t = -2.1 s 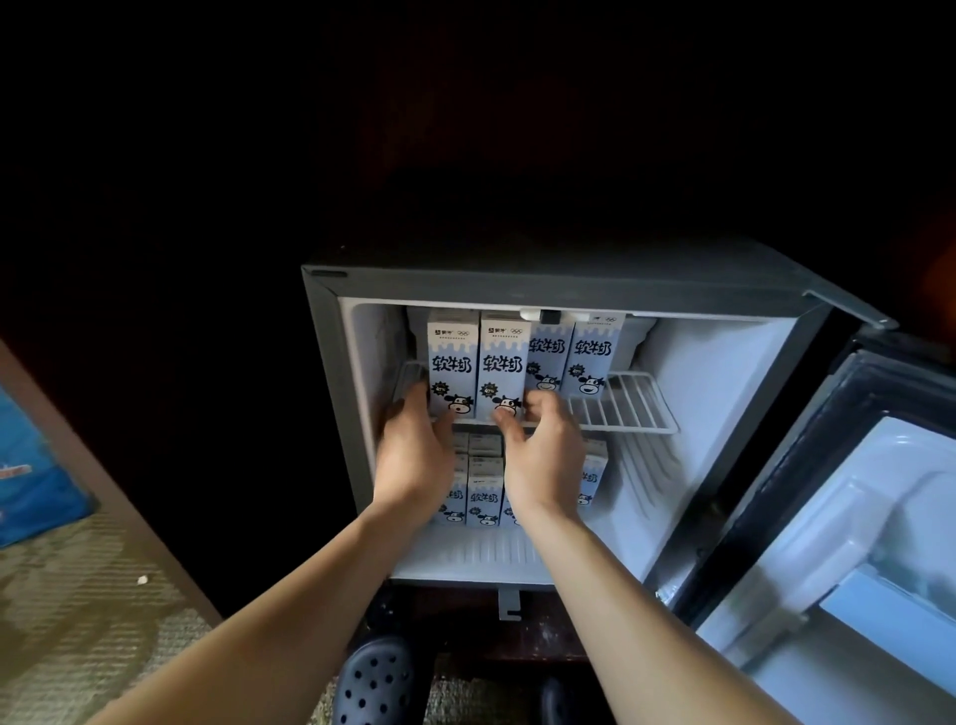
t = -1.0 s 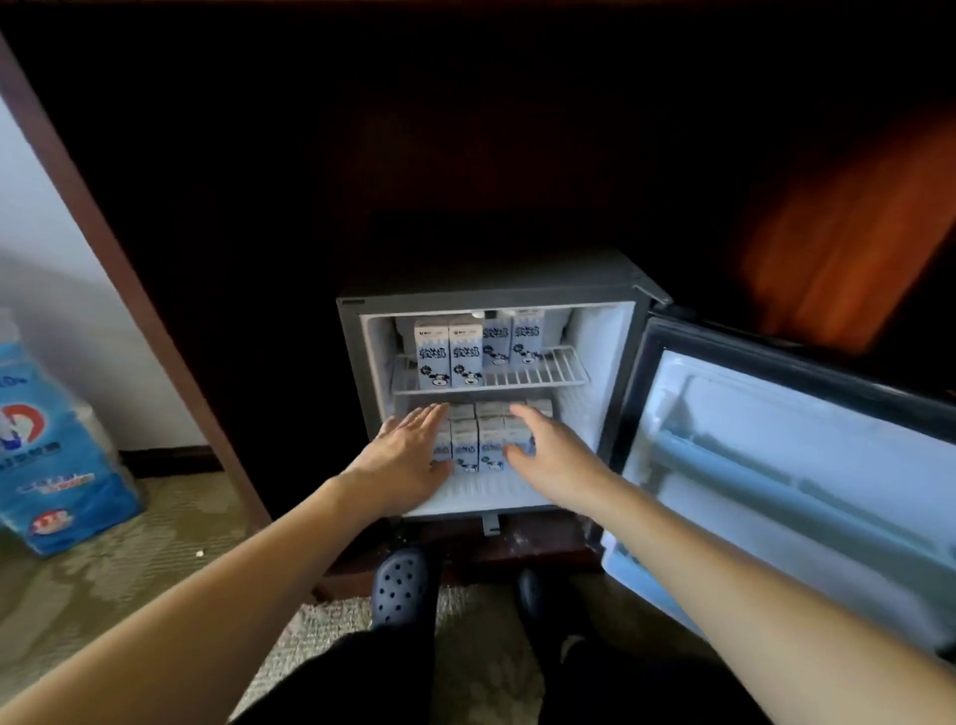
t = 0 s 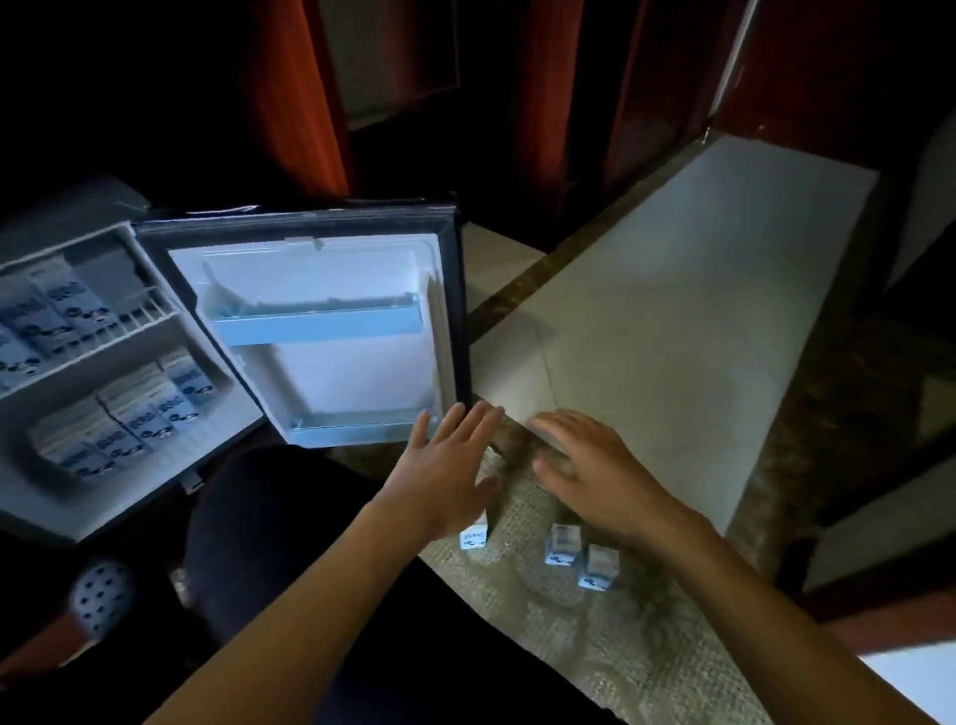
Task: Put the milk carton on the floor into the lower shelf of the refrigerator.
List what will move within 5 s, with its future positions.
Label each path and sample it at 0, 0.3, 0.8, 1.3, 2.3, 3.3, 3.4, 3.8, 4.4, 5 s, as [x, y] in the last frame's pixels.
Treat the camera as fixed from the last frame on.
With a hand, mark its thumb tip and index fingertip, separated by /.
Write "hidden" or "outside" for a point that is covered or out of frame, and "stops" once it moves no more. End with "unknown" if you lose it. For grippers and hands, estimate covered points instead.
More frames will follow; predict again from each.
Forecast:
blue and white milk carton: [474, 531] [476, 531] [479, 531] [481, 531] [530, 506] [126, 340] [84, 349] [26, 347] [36, 327] [49, 308]
blue and white milk carton: [563, 544] [563, 544] [563, 544] [553, 540] [556, 502] [177, 329] [138, 337] [73, 330] [79, 313] [91, 299]
left hand: [506, 472]/[506, 398] [534, 507]/[536, 453] [493, 540]/[495, 485] [469, 547]/[476, 494] [524, 508]/[529, 491] [127, 343]/[119, 300] [87, 353]/[73, 310] [20, 350]/outside [31, 331]/[2, 299] [25, 306]/outside
right hand: [535, 454]/[528, 411] [577, 516]/[571, 482] [568, 562]/[561, 521] [561, 555]/[551, 537] [547, 517]/[545, 497] [164, 349]/[163, 325] [130, 356]/[110, 330] [75, 340]/[47, 310] [82, 320]/[52, 290] [80, 299]/[86, 253]

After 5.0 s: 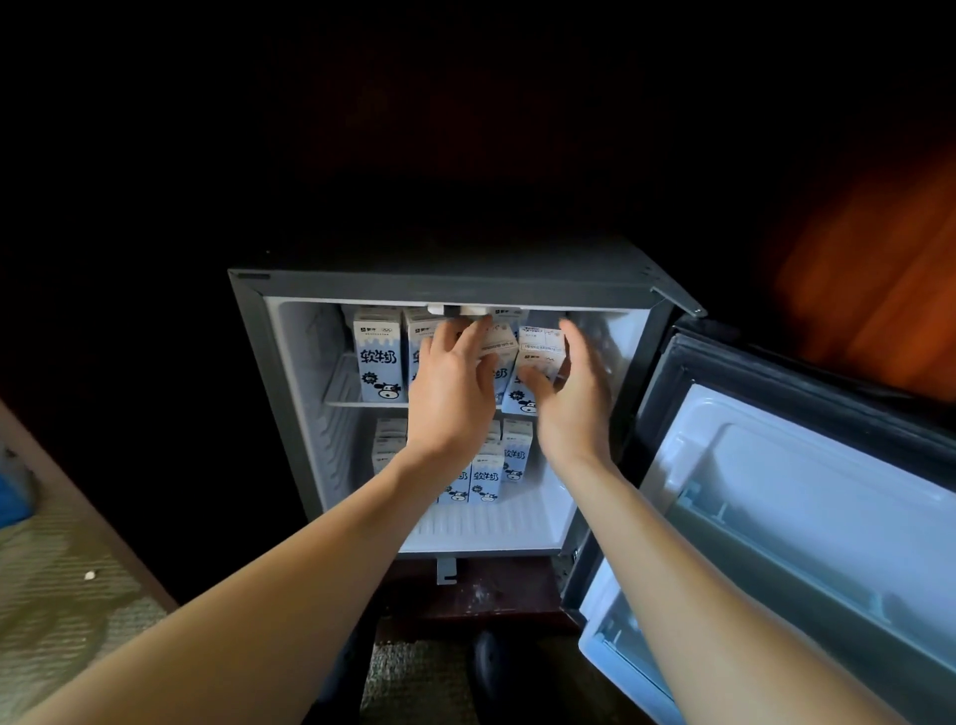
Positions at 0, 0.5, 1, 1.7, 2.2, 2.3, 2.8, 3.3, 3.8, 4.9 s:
blue and white milk carton: [497, 363] [492, 357] [488, 358] [472, 361] stops
blue and white milk carton: [533, 371] [530, 362] [529, 358] [528, 358] [518, 360] stops
left hand: [484, 352]/[484, 307] [482, 383]/[481, 314] [471, 398]/[482, 347] [423, 388]/[425, 314] [423, 385]/[423, 315] [422, 388]/[424, 313] [416, 394]/[421, 311] [413, 399]/[421, 313] [417, 571]/[486, 464] unknown
right hand: [525, 366]/[560, 322] [520, 373]/[535, 336] [530, 391]/[546, 356] [524, 392]/[534, 378] [494, 383]/[533, 367] [486, 386]/[532, 364] [467, 475]/[464, 420] [454, 495]/[459, 424] [502, 583]/[512, 470] unknown

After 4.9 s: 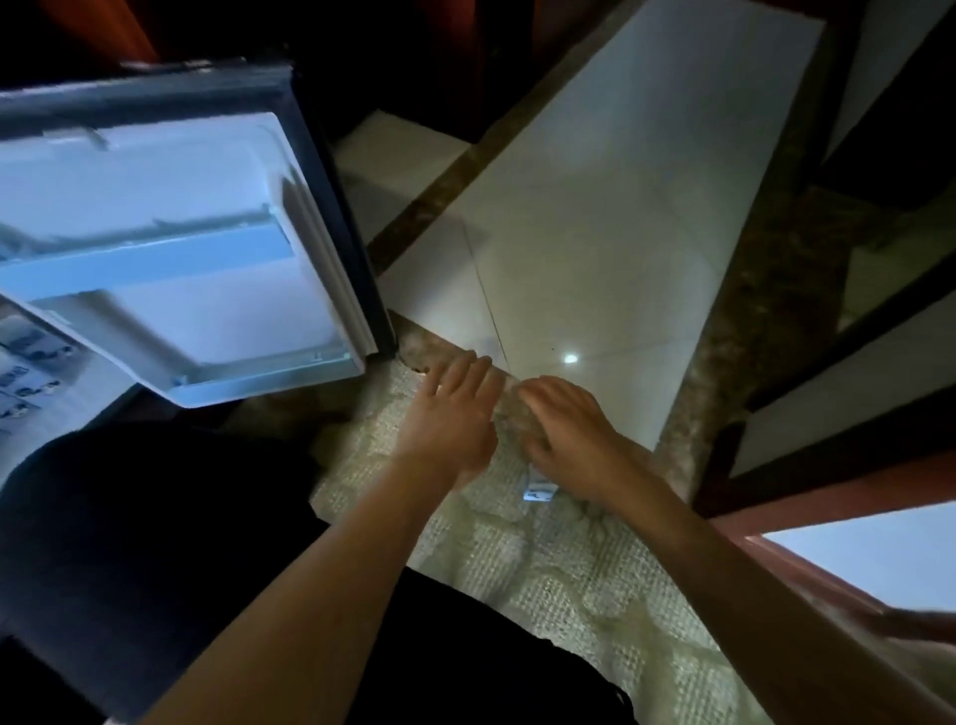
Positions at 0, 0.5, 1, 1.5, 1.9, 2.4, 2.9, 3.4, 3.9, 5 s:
blue and white milk carton: [539, 484] [533, 481] [515, 446] [363, 354] [25, 314] outside outside [17, 357] [20, 356] [8, 350]
left hand: [495, 421]/[501, 363] [484, 469]/[487, 422] [483, 467]/[486, 414] [362, 390]/[350, 360] [78, 358]/[52, 342] outside outside outside outside outside
right hand: [524, 432]/[512, 387] [538, 492]/[526, 460] [521, 454]/[513, 420] [375, 360]/[356, 315] [25, 329]/outside outside outside [16, 334]/outside [26, 337]/outside outside

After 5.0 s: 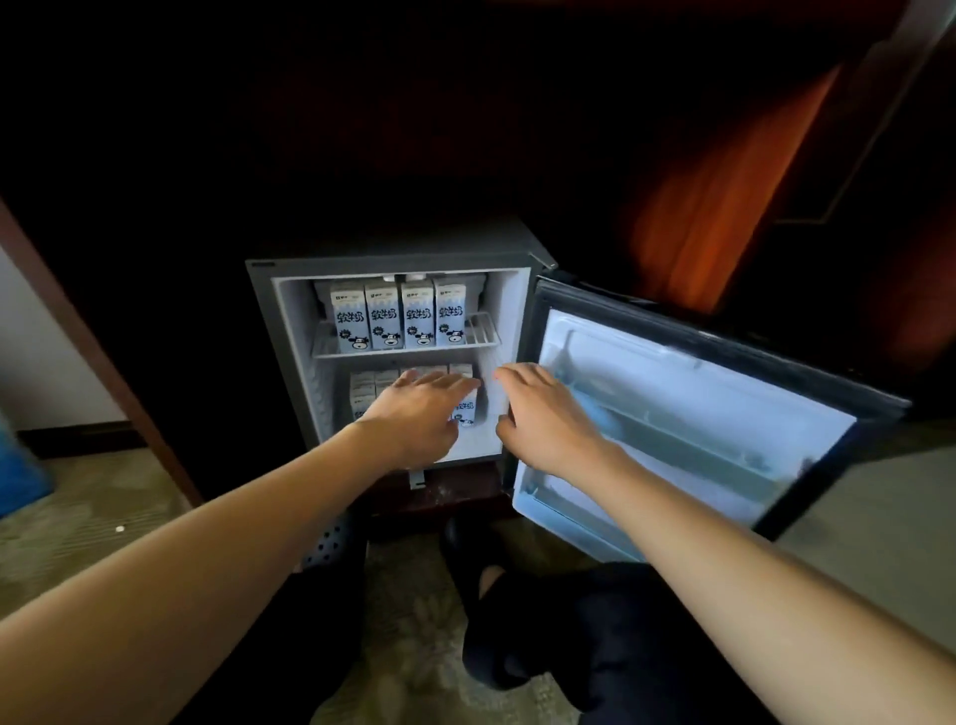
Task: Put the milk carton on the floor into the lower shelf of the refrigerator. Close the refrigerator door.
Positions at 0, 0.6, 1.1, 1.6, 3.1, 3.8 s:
mini refrigerator door: [687, 426] [687, 426] [608, 438] [585, 461] [445, 424] [444, 404]
left hand: [458, 417]/[478, 370] [682, 448]/[720, 387] [755, 427]/[796, 360] [753, 504]/[786, 418] [329, 432]/[283, 339] [306, 359]/[253, 267]
right hand: [504, 413]/[497, 366] [760, 469]/[763, 393] [822, 433]/[840, 351] [826, 526]/[819, 433] [385, 414]/[348, 328] [323, 367]/[324, 273]

